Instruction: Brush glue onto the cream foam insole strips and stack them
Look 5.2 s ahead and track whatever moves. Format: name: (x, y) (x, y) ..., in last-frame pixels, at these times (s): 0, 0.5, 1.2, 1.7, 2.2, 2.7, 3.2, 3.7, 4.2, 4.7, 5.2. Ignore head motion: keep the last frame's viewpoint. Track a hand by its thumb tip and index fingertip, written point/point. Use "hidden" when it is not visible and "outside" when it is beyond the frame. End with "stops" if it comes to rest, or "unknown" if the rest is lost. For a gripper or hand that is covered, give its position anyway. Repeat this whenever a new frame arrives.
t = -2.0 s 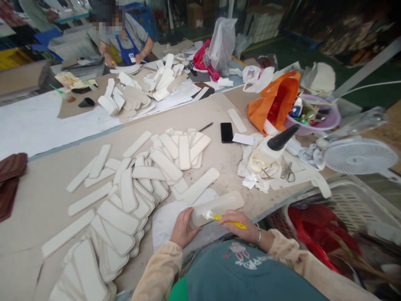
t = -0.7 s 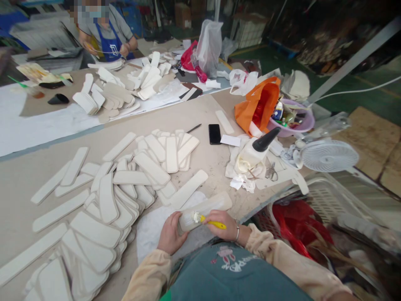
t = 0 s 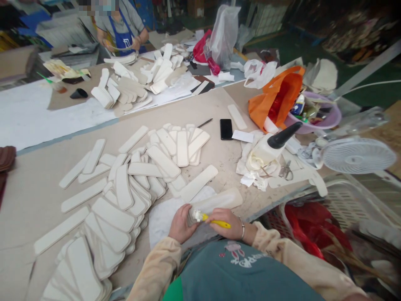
yellow glue brush: (212, 221) (232, 218) (252, 208) (251, 203) (258, 209) (209, 221) (210, 218) (214, 220) (240, 211) (263, 211) (265, 214)
left hand: (196, 223)/(193, 207) (195, 222)/(193, 207) (195, 221)/(192, 206) (195, 221)/(192, 206) (194, 221)/(192, 206) (195, 222)/(192, 206) (195, 222)/(191, 206) (195, 222)/(191, 206) (194, 221)/(188, 205) (188, 189)/(185, 183) (191, 191)/(189, 184)
right hand: (214, 225)/(208, 224) (230, 222)/(224, 222) (251, 210)/(246, 209) (249, 204)/(244, 203) (255, 212)/(249, 211) (210, 225)/(205, 224) (210, 223)/(205, 221) (214, 224)/(208, 223) (238, 214)/(232, 212) (259, 215)/(255, 208) (261, 217)/(256, 213)

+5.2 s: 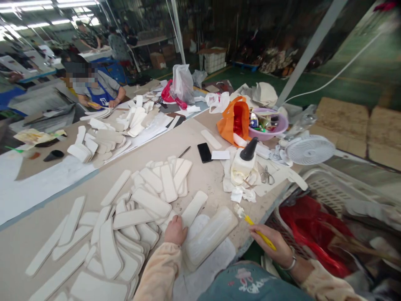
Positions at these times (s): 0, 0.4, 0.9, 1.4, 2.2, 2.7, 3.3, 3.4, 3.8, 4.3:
yellow glue brush: (258, 231) (260, 234) (274, 242) (296, 246) (259, 231) (252, 225) (235, 214) (234, 214) (235, 213) (234, 208)
cream foam insole strip: (194, 208) (192, 208) (191, 209) (170, 199) (227, 264) (218, 243) (211, 231) stops
left hand: (185, 227)/(182, 219) (185, 228)/(183, 229) (188, 232)/(184, 230) (168, 227)/(167, 228) outside (203, 278)/(195, 275) (191, 253)/(185, 249) (192, 253)/(186, 250) (191, 253)/(187, 252) (191, 252)/(187, 253)
right hand: (255, 236)/(250, 232) (257, 241)/(252, 238) (271, 247)/(264, 242) (291, 251)/(283, 245) (258, 243)/(260, 237) (248, 232)/(252, 232) (232, 220)/(235, 222) (232, 220)/(234, 222) (232, 217)/(233, 219) (233, 214)/(233, 215)

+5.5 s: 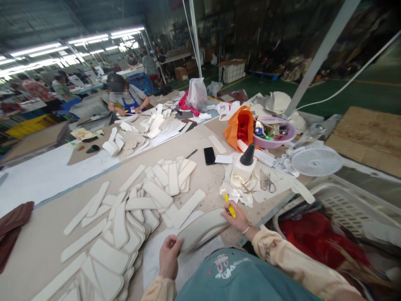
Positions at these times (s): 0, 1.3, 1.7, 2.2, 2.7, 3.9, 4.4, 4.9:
yellow glue brush: (229, 206) (248, 215) (247, 214) (232, 210) (227, 198) (211, 207) (234, 209) (237, 217)
beige backing strip: (203, 228) (205, 238) (207, 235) (194, 232) (199, 229) (196, 232) (174, 206) (176, 173)
cream foam insole strip: (202, 225) (205, 233) (205, 230) (193, 228) (199, 227) (196, 232) (174, 204) (177, 172)
left hand: (181, 238)/(176, 241) (171, 232)/(172, 222) (173, 231)/(172, 220) (161, 234)/(163, 222) (185, 243)/(184, 245) (189, 241)/(188, 246) (163, 208)/(166, 206) (170, 187)/(167, 187)
right hand: (223, 213)/(227, 210) (240, 224)/(249, 218) (240, 220)/(246, 219) (225, 220)/(232, 216) (220, 205)/(224, 201) (207, 216)/(209, 213) (227, 213)/(230, 213) (232, 225)/(234, 224)

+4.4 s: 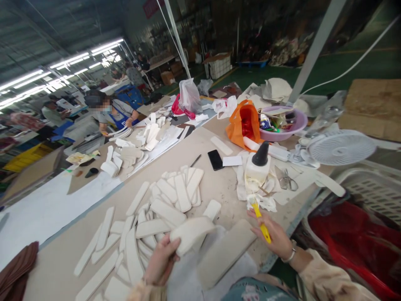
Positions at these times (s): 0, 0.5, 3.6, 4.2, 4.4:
yellow glue brush: (261, 223) (268, 234) (265, 223) (218, 273) (225, 264)
beige backing strip: (192, 233) (185, 188) hidden hidden hidden
cream foam insole strip: (192, 231) (185, 186) hidden hidden hidden
left hand: (180, 239)/(182, 234) (181, 205)/(177, 204) (213, 289)/(199, 264) stops
right hand: (255, 229)/(258, 228) (265, 245)/(267, 243) (262, 224)/(259, 222) (220, 279)/(216, 279) (227, 270)/(224, 270)

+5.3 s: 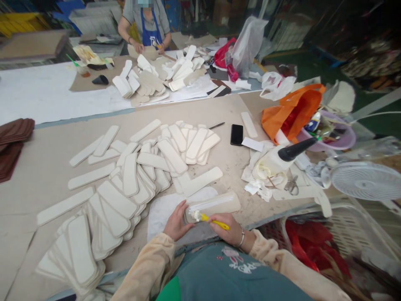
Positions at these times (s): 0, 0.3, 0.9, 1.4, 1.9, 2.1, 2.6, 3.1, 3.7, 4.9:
yellow glue brush: (212, 221) (213, 222) (251, 212) (238, 218) (246, 209) (251, 207) (261, 214) (270, 217) (271, 214) (259, 213)
cream foam insole strip: (202, 181) (202, 181) (202, 181) (202, 181) (202, 181) (202, 181) (202, 181) (202, 181) (205, 179) (222, 221)
left hand: (193, 225)/(189, 206) (193, 223)/(189, 205) (192, 222)/(190, 206) (192, 222)/(190, 206) (191, 222)/(189, 206) (191, 222)/(189, 206) (191, 222)/(188, 206) (186, 196)/(185, 189) (191, 191)/(190, 188) (199, 231)/(193, 229)
right hand: (214, 225)/(209, 224) (213, 227)/(208, 227) (252, 215)/(247, 213) (239, 221)/(234, 220) (247, 212)/(242, 210) (252, 210)/(248, 208) (259, 216)/(254, 215) (267, 220)/(265, 214) (268, 216)/(264, 211) (252, 215)/(257, 216)

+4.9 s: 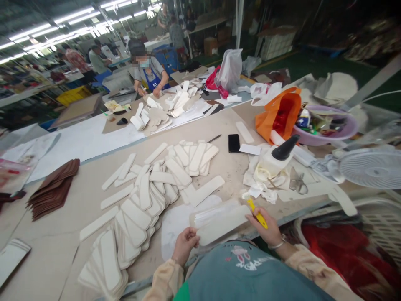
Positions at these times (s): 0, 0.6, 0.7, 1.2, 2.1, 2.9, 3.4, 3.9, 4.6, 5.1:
yellow glue brush: (256, 213) (244, 204) (244, 204) (242, 201) (245, 199) (242, 190) (266, 193) (288, 194) (311, 184) (313, 180)
beige backing strip: (216, 210) (216, 210) (216, 210) (216, 210) (216, 212) (214, 202) (232, 200) (249, 201) (276, 211) (279, 213)
cream foam insole strip: (222, 224) (216, 213) (216, 213) (215, 213) (215, 213) (208, 197) (218, 192) (230, 190) (253, 195) (253, 196)
left hand: (201, 234)/(197, 234) (193, 221)/(190, 216) (193, 221)/(190, 216) (193, 219)/(192, 218) (194, 218)/(191, 219) (192, 185)/(190, 183) (186, 183)/(186, 177) (196, 182)/(194, 176) (222, 209)/(223, 205) (226, 216)/(223, 206)
right hand: (249, 216)/(255, 216) (239, 207)/(242, 208) (239, 207)/(241, 208) (239, 206)/(240, 207) (240, 207)/(242, 205) (237, 203)/(244, 196) (258, 197)/(266, 198) (278, 199)/(290, 201) (300, 187)/(310, 188) (299, 183)/(308, 183)

